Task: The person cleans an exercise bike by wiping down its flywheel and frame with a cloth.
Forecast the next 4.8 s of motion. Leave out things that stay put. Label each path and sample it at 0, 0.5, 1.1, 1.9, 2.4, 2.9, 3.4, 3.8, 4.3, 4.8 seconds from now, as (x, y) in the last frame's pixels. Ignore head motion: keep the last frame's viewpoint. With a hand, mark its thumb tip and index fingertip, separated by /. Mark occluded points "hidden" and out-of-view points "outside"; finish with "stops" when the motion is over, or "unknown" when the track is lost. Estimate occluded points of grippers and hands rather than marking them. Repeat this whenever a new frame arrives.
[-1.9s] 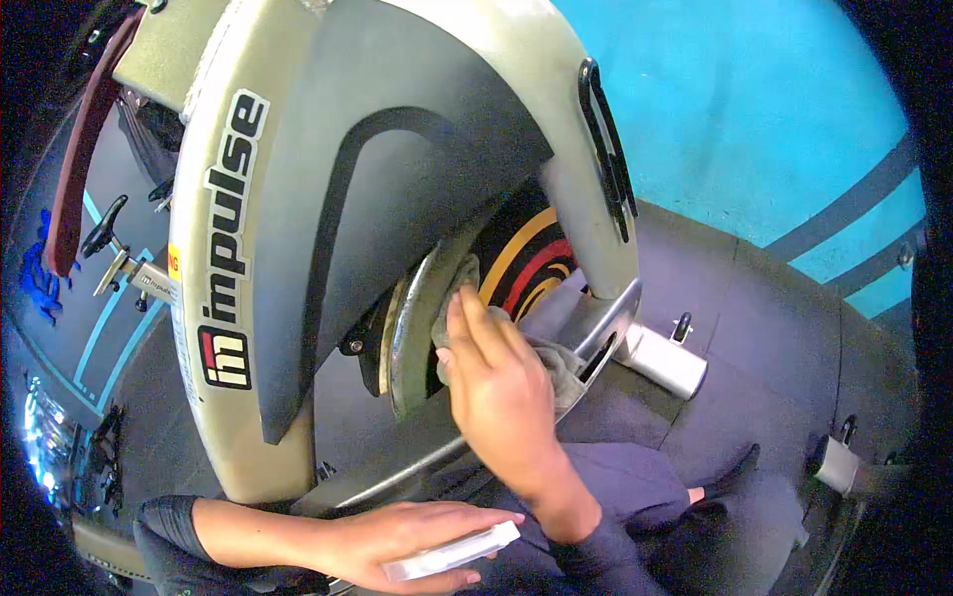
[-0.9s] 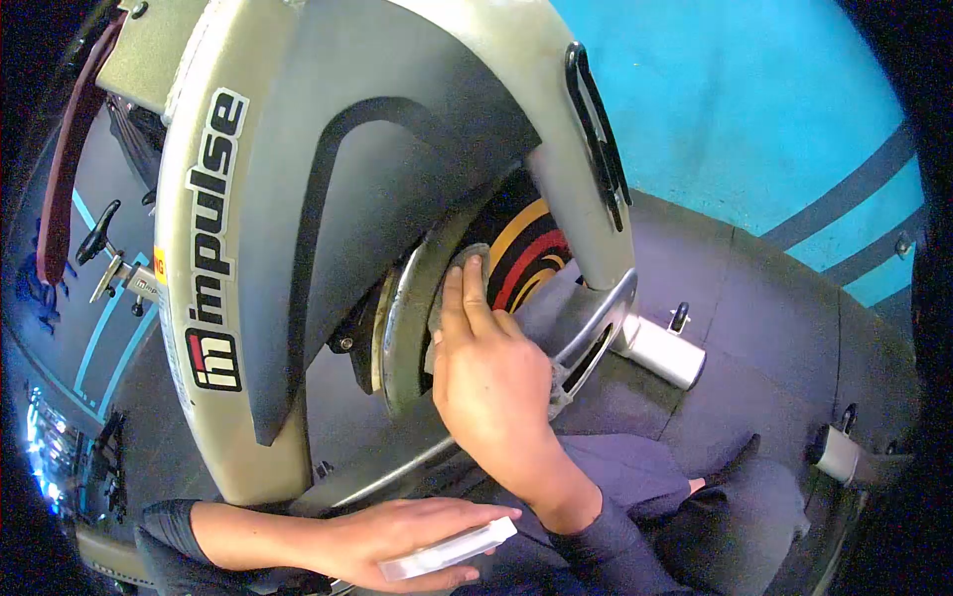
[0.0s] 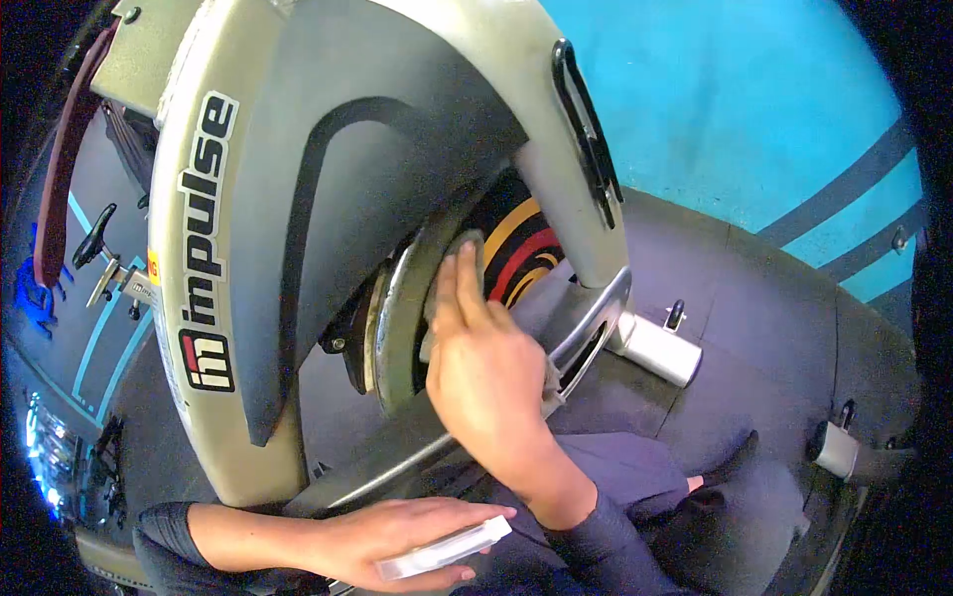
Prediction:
grey cleaning cloth: (476, 305) (483, 273) (514, 249) (513, 268) (494, 287) (499, 322) (507, 258) (490, 308) (510, 295) (512, 262)
right hand: (447, 329)/(458, 261) (481, 289)/(498, 231) (511, 246)/(527, 208) (508, 264)/(525, 225) (478, 296)/(490, 246) (466, 327)/(476, 265) (511, 256)/(526, 207) (468, 316)/(482, 256) (487, 300)/(508, 252) (512, 251)/(536, 227)

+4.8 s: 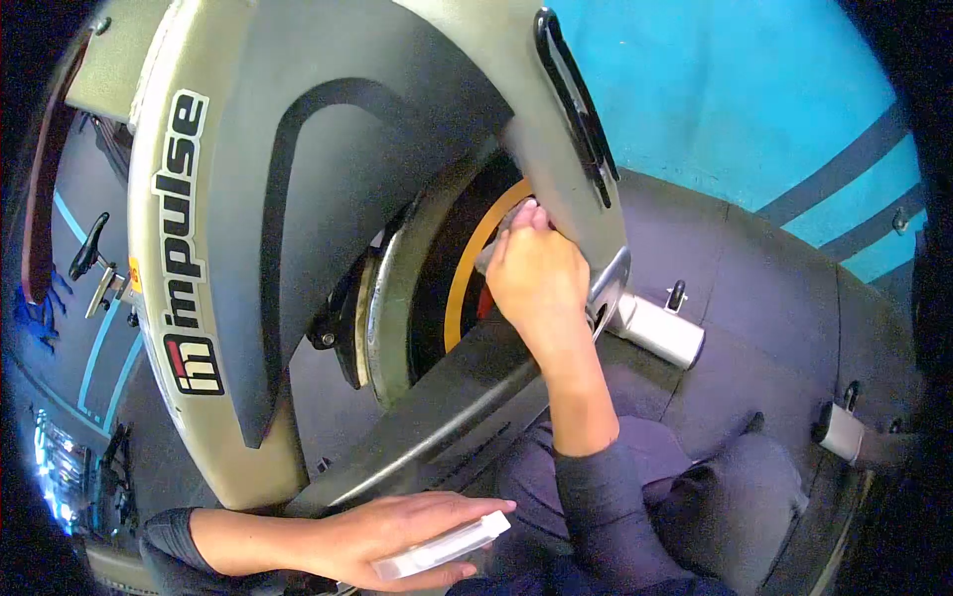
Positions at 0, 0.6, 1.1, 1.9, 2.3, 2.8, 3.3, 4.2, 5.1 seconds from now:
grey cleaning cloth: (506, 246) (467, 298) (483, 273) (476, 287) (521, 384) (680, 365) (501, 464) (539, 488) hidden
clear spray bottle with white nozzle: (444, 551) (442, 550) (449, 554) (460, 561) (452, 562) (432, 522) (423, 536) (428, 549) outside
left hand: (468, 573)/(519, 501) (467, 575)/(517, 501) (470, 575)/(521, 508) (477, 584)/(529, 521) (474, 589)/(526, 528) (463, 550)/(490, 459) (441, 561)/(492, 511) (447, 585)/(499, 543) outside
right hand: (505, 235)/(529, 210) (446, 320)/(463, 251) (472, 281)/(488, 228) (473, 303)/(479, 255) (545, 355)/(503, 323) (768, 387)/(710, 286) (542, 455)/(510, 407) (576, 464)/(564, 434) unknown

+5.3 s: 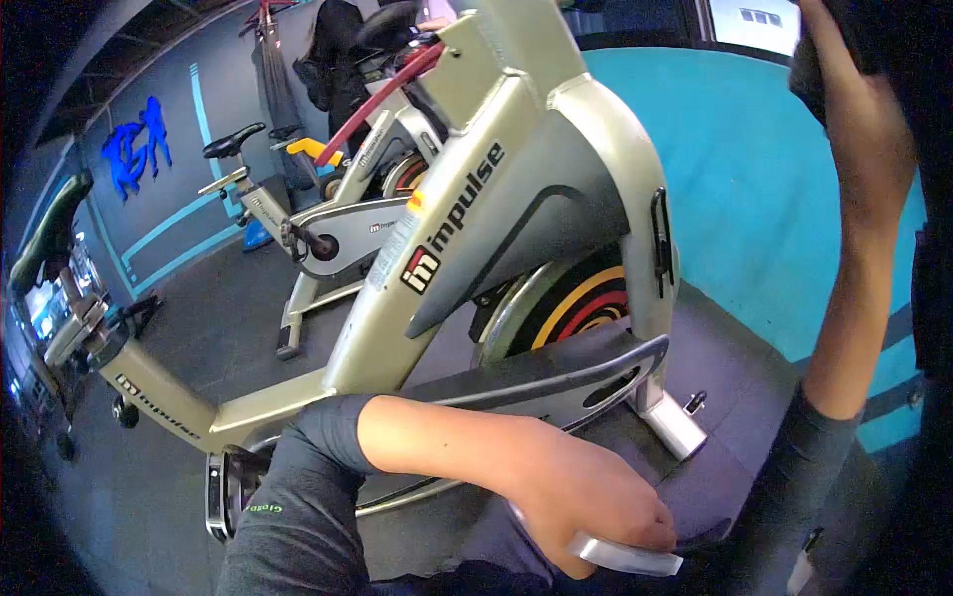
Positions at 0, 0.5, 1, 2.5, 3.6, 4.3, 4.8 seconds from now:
grey cleaning cloth: (822, 67) (872, 113) hidden (892, 202) (838, 395) (713, 475) (690, 421)
clear spray bottle with white nozzle: (618, 557) (619, 519) (530, 436) (510, 409) (557, 431) (581, 438) (564, 440)
left hand: (579, 568)/(649, 547) (584, 558)/(687, 511) (546, 443)/(558, 395) (529, 398)/(530, 324) (575, 436)/(589, 368) (597, 446)/(627, 394) (582, 451)/(613, 406)

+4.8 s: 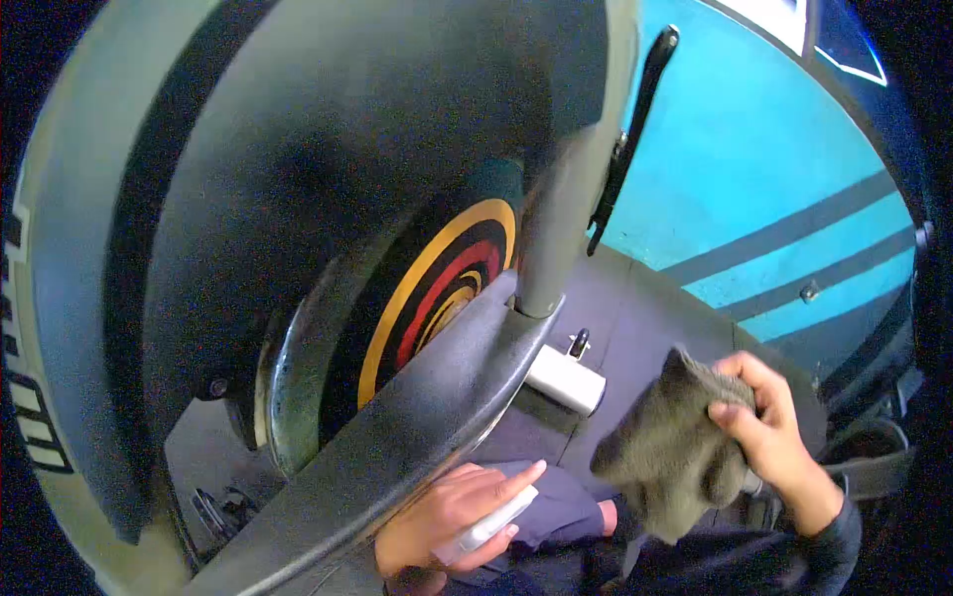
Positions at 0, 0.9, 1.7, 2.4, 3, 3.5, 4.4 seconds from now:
grey cleaning cloth: (677, 444) (427, 382) (434, 354) (454, 337) (471, 337) (476, 265) (464, 335)
clear spray bottle with white nozzle: (485, 529) (455, 558) (478, 543) (463, 542) (453, 541) (458, 540) (448, 550)
black flywheel with red and yellow rings: (410, 305) (410, 305) (410, 305) (416, 293) (429, 293) (393, 297) (418, 300)
left hand: (514, 524)/(546, 457) (479, 563)/(496, 503) (489, 554)/(496, 526) (482, 556)/(496, 518) (478, 550)/(491, 526) (485, 549)/(497, 523) (475, 554)/(489, 528)
right hand: (714, 409)/(706, 390) (395, 436)/(372, 395) (378, 417)/(369, 327) (409, 395)/(396, 310) (408, 390)/(406, 295) (448, 299)/(482, 224) (409, 385)/(418, 295)

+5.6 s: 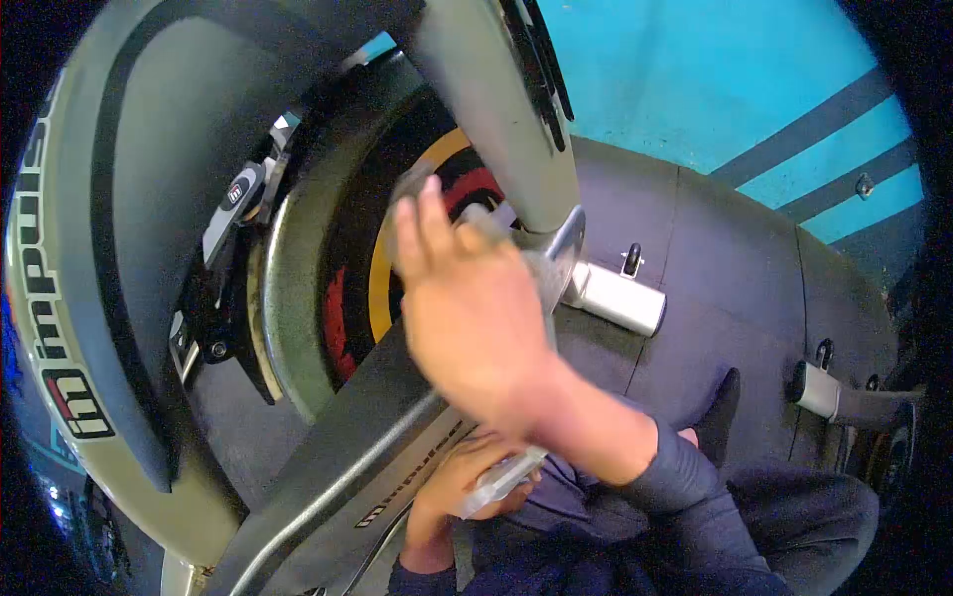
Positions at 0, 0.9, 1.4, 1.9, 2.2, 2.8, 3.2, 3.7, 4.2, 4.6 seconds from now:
grey cleaning cloth: (462, 231) (438, 241) (435, 263) (442, 258) (440, 210) (461, 244) (462, 269) (452, 282) (488, 220) (476, 263)
clear spray bottle with white nozzle: (500, 484) (498, 494) (487, 499) (493, 488) (502, 477) (498, 483) (493, 493) (479, 502) (499, 478) (507, 463)
left hand: (521, 495)/(526, 467) (522, 496)/(527, 453) (519, 491)/(526, 453) (525, 489)/(533, 463) (523, 485)/(529, 455) (520, 498)/(529, 460) (517, 502)/(524, 476) (523, 485)/(528, 455) (527, 492)/(532, 467) (531, 471)/(534, 435)
right hand: (425, 275)/(419, 199) (412, 289)/(412, 208) (397, 307)/(392, 218) (397, 311)/(397, 220) (417, 261)/(426, 179) (418, 281)/(423, 198) (403, 303)/(406, 228) (390, 317)/(392, 238) (444, 236)/(460, 164) (461, 315)/(423, 270)

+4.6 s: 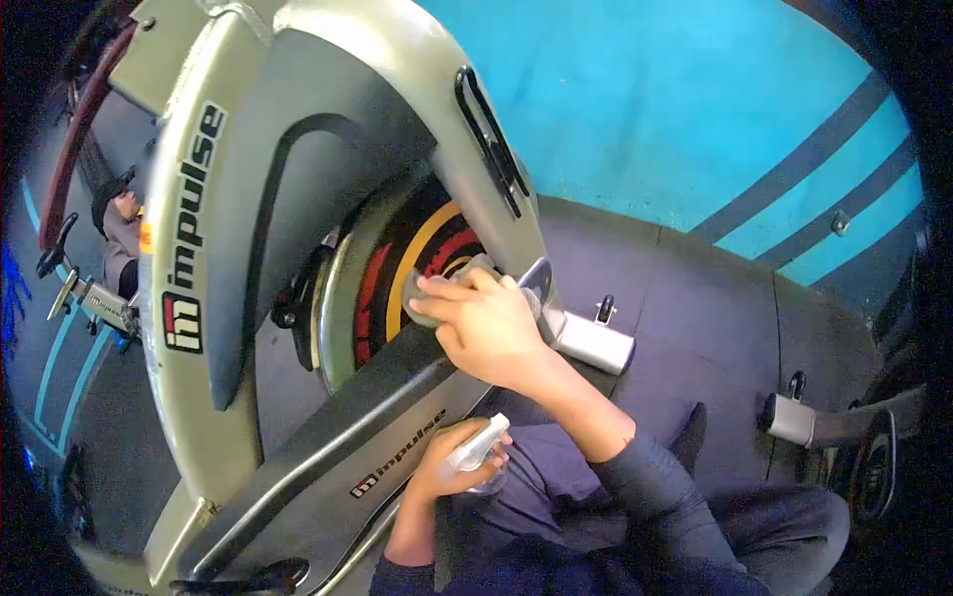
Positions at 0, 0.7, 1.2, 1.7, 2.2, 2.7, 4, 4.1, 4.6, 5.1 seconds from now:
grey cleaning cloth: (462, 291) (711, 388) (787, 410) (763, 428) (763, 413) (775, 395) (528, 238) (535, 254) (515, 227) (468, 305)
clear spray bottle with white nozzle: (479, 453) (478, 457) (485, 463) (482, 466) (475, 472) (496, 436) (548, 377) (549, 377) (546, 382) (548, 397)
left hand: (499, 462)/(503, 431) (495, 444)/(450, 398) (504, 453)/(471, 408) (505, 460)/(477, 416) (494, 460)/(459, 420) (506, 410)/(439, 337) (559, 380)/(556, 347) (559, 380)/(556, 347) (557, 382)/(553, 350) (569, 384)/(562, 364)
right hand: (450, 325)/(426, 294) (751, 378)/(735, 325) (828, 399)/(815, 345) (813, 414)/(791, 363) (817, 397)/(791, 341) (815, 384)/(801, 338) (513, 283)/(485, 261) (528, 296)/(496, 273) (486, 264)/(465, 244) (500, 338)/(451, 295)

